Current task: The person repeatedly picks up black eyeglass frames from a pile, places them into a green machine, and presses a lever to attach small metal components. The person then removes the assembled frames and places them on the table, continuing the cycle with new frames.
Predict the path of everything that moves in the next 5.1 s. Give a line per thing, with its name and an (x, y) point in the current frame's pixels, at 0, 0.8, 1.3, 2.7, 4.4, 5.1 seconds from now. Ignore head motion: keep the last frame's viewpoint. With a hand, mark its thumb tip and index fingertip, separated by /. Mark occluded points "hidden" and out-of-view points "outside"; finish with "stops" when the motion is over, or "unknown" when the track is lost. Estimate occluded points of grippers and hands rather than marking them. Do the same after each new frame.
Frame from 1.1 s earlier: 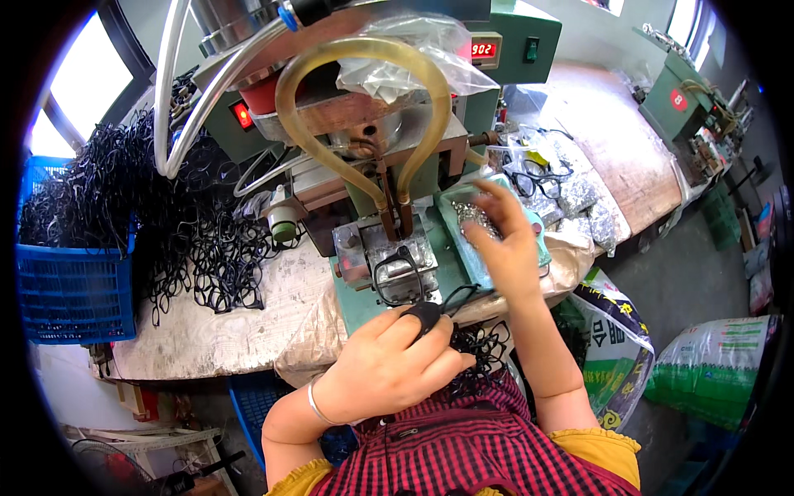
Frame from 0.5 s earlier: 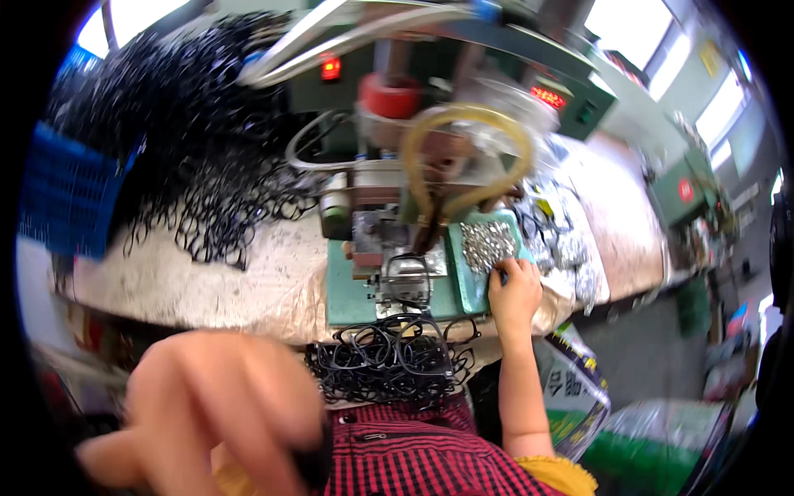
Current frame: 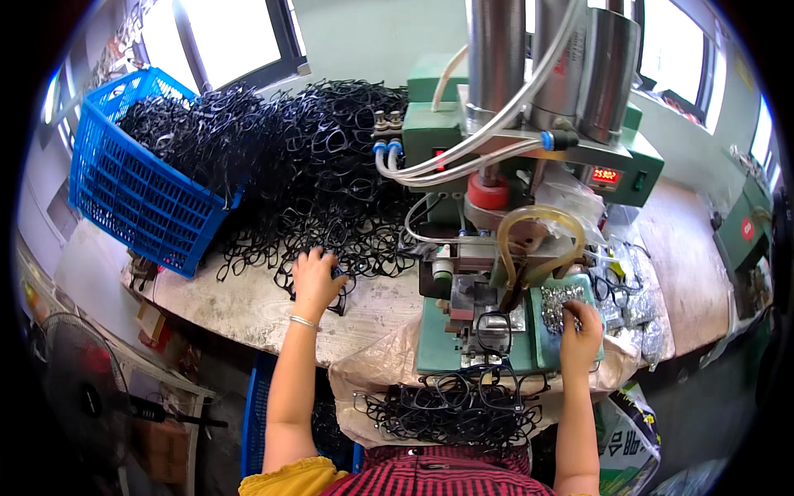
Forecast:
black eyeglass frame: (333, 273) (348, 306) (484, 349) (493, 370) (493, 370) hidden
black eyeglass frame: hidden hidden hidden (363, 270) (489, 346) (495, 362)
left hand: (343, 277)/(334, 263) (334, 287)/(344, 295) (503, 411)/(479, 387) (371, 276)/(373, 270) (489, 382)/(502, 370) (368, 280)/(371, 279)
right hand: (567, 314)/(570, 309) (512, 309)/(531, 289) (516, 325)/(530, 286) (580, 330)/(582, 325) (562, 336)/(569, 335) (574, 331)/(576, 325)

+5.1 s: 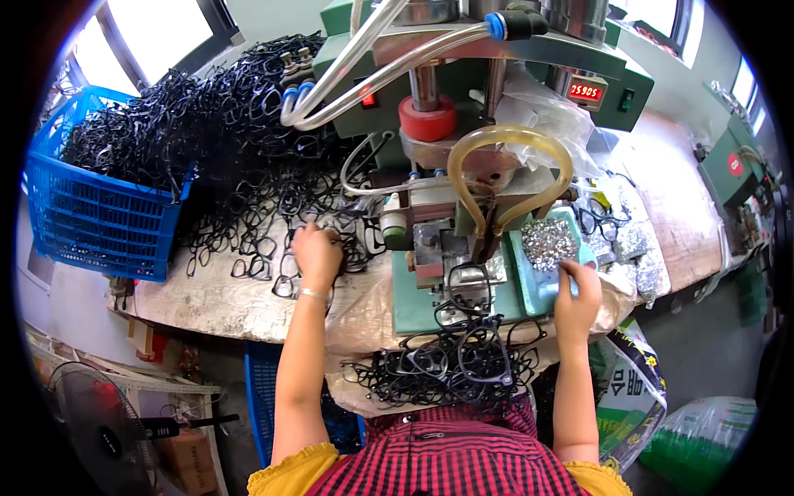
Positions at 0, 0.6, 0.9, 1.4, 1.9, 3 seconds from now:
black eyeglass frame: (323, 238) (350, 253) (364, 240) (359, 249) (329, 284) (383, 228)
left hand: (330, 242)/(333, 239) (341, 256)/(345, 250) (358, 256)/(359, 242) (352, 264)/(355, 238) (324, 294)/(331, 276) (395, 250)/(391, 237)
right hand: (562, 271)/(564, 265) (487, 259)/(503, 231) (477, 262)/(494, 225) (541, 248)/(544, 237) (545, 248)/(545, 237) (473, 269)/(491, 231)

